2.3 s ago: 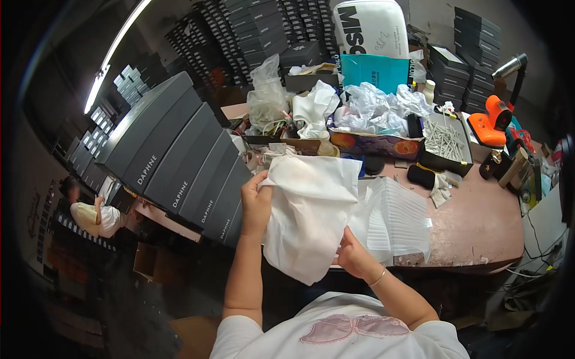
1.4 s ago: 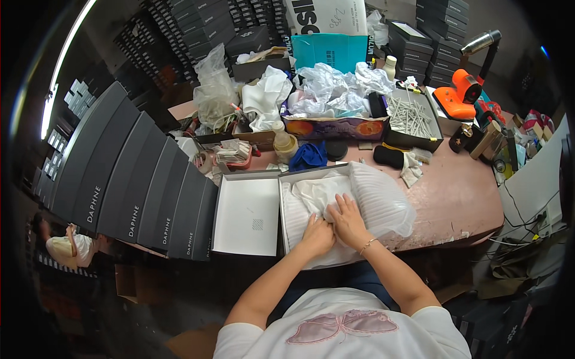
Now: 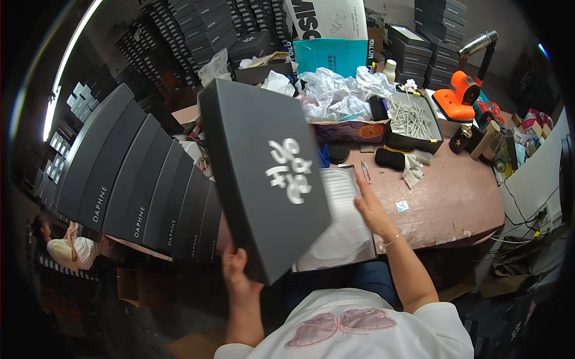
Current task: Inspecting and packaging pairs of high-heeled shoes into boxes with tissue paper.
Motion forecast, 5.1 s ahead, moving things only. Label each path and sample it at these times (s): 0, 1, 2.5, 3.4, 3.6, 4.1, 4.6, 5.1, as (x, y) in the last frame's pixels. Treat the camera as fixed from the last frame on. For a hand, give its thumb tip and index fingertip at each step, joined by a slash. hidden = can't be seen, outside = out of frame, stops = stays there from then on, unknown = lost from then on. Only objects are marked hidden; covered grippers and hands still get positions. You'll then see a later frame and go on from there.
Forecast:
dark grey shoebox lid with logo: (268, 175) (324, 223) (468, 199) hidden hidden (471, 197) stops
dark grey shoebox base: (336, 220) (328, 229) (440, 206) hidden hidden (442, 201) stops
dark grey shoebox lid with logo: (84, 149) (84, 149) (84, 149) (81, 148) (103, 144) (337, 221) (347, 211) (256, 210)
dark grey shoebox base: (106, 164) (106, 164) (106, 164) (105, 179) (143, 199) (340, 237) (351, 267) (349, 218)
left hand: (239, 250)/(248, 229) (280, 244)/(278, 237) (420, 287)/(429, 269) (322, 264)/(319, 248) (214, 252)/(216, 230) (293, 235)/(303, 236) (291, 240)/(291, 231) (230, 241)/(217, 215)
right hand: (349, 201)/(352, 176) (358, 231)/(359, 223) (459, 207)/(474, 195) (113, 185)/(105, 184) (197, 174)/(197, 162) (384, 260)/(390, 243) (407, 213)/(392, 217) (340, 252)/(342, 224)

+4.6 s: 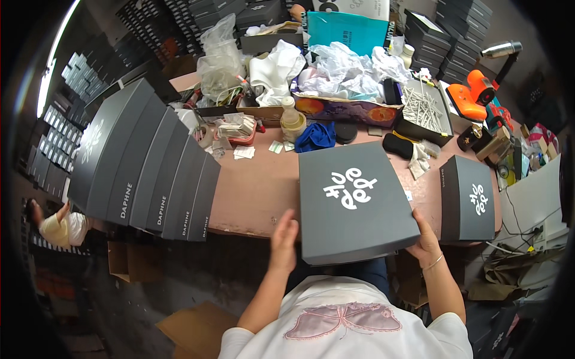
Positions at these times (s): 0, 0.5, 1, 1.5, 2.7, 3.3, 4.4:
dark grey shoebox lid with logo: (354, 197) (257, 192) (282, 151) stops
dark grey shoebox base: (352, 257) (373, 211) stops
striped white tissue sheet: hidden (344, 205) (333, 196) (277, 251) stops
white dust bag: hidden hidden (364, 231) (338, 209) (342, 216) (297, 191) (261, 182)
beige satin high-heeled shoe: hidden hidden hidden hidden hidden (347, 193) (324, 205)
left hand: (292, 222)/(291, 212) (226, 220)/(214, 190) (368, 287)/(377, 271) (325, 231)/(331, 200) (350, 273)/(324, 221) (259, 209)/(278, 192) (272, 203)/(305, 197)
right hand: (415, 208)/(398, 209) (341, 239)/(347, 210) (300, 245)/(293, 234) (343, 232)/(347, 215) (364, 211)/(357, 208) (293, 264)/(286, 255) (342, 269)/(353, 250)

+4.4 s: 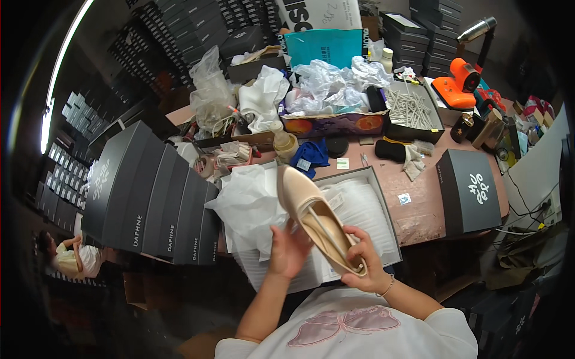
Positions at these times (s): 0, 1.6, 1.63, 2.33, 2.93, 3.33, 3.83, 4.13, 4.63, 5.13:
beige satin high-heeled shoe: (316, 221) (311, 236) (304, 234) (302, 247) (293, 244) (297, 236) (335, 280) (307, 252) (321, 242) (306, 270)
crumpled paper wad: hidden (315, 229) (322, 237) (339, 233) stops
left hand: (268, 224)/(301, 215) (288, 231)/(305, 222) (281, 231)/(299, 221) (284, 243)/(301, 233) (262, 225)/(287, 218) (277, 248)/(278, 226) (316, 314)/(301, 272) (287, 250)/(289, 229) (290, 208)/(303, 208) (267, 242)/(279, 240)
right hand: (340, 278)/(349, 260) (328, 242)/(331, 235) (334, 239)/(338, 233) (306, 242)/(309, 240) (342, 259)/(346, 255) (325, 221)/(307, 212) (333, 299)/(306, 259) (336, 278)/(319, 246) (340, 266)/(318, 244) (299, 285)/(309, 277)

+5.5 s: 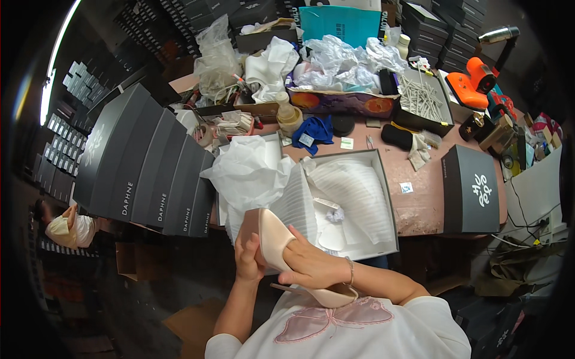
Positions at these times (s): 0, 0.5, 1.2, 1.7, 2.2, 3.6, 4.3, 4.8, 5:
beige satin high-heeled shoe: (289, 253) (259, 254) (263, 272) (274, 291) (265, 261) (274, 250) (294, 249) (289, 247) (303, 241)
left hand: (255, 235)/(262, 217) (238, 210)/(272, 211) (261, 230)/(277, 227) (276, 249)/(298, 246) (264, 228)/(282, 224) (245, 237)/(283, 226) (264, 233)/(299, 227) (257, 224)/(300, 218) (275, 221)/(312, 219)
right hand: (281, 281)/(281, 257) (298, 160)/(294, 148) (345, 248)/(344, 230) (340, 246)/(333, 229) (349, 226)/(342, 210) (331, 221)/(334, 210) (348, 236)/(336, 236) (360, 239)/(357, 234) (359, 239)/(354, 232)

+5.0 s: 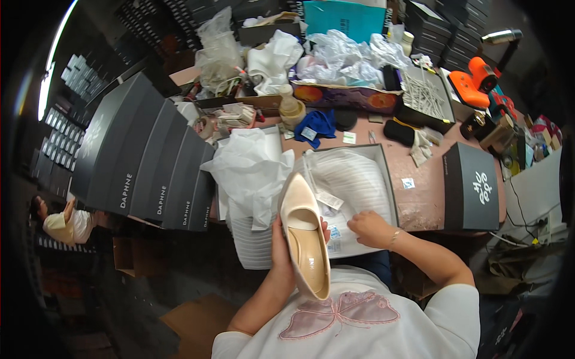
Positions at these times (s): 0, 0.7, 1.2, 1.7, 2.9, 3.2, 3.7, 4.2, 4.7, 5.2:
beige satin high-heeled shoe: (305, 235) (304, 233) (292, 234) (287, 228) (294, 226) (301, 230) (305, 223) (311, 232) (274, 190) (271, 169)
crumpled paper wad: hidden hidden hidden (325, 199) (329, 228) (311, 248) hidden hidden hidden hidden
left hand: (276, 215)/(314, 213) (283, 222)/(306, 214) (263, 226)/(292, 216) (262, 218)/(293, 212) (272, 213)/(302, 209) (280, 213)/(307, 210) (287, 213)/(306, 206) (286, 223)/(317, 216) (248, 187)/(275, 178) (260, 171)/(265, 162)
right hand: (360, 233)/(354, 226) (305, 218)/(296, 181) (301, 215)/(287, 184) (334, 207)/(335, 204) (331, 233)/(327, 215) (316, 254)/(309, 231) (306, 227)/(305, 212) (314, 217)/(315, 171) (388, 144)/(388, 140) (381, 147)/(380, 145)

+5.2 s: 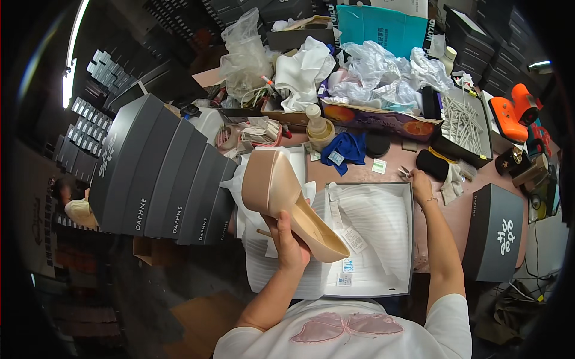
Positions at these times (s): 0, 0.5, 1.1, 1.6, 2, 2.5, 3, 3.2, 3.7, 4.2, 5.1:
beige satin high-heeled shoe: (289, 206) (289, 227) (277, 241) (276, 243) (277, 243) (279, 241) (278, 243) (281, 247) stops
small metal thread snips: (405, 173) (346, 269) (332, 280) (347, 272) (357, 280) (329, 285) (358, 280) (348, 276) (344, 276) stops
left hand: (277, 212)/(286, 195) (269, 235)/(286, 211) (257, 254)/(278, 223) (254, 255)/(277, 223) (254, 254)/(279, 223) (259, 255)/(282, 226) (256, 256)/(277, 228) (261, 261)/(280, 230) stops
right hand: (413, 177)/(413, 173) (347, 282)/(353, 260) (334, 289)/(338, 275) (343, 282)/(350, 267) (355, 290)/(360, 273) (333, 292)/(337, 282) (357, 289)/(361, 276) (350, 286)/(353, 274) stops

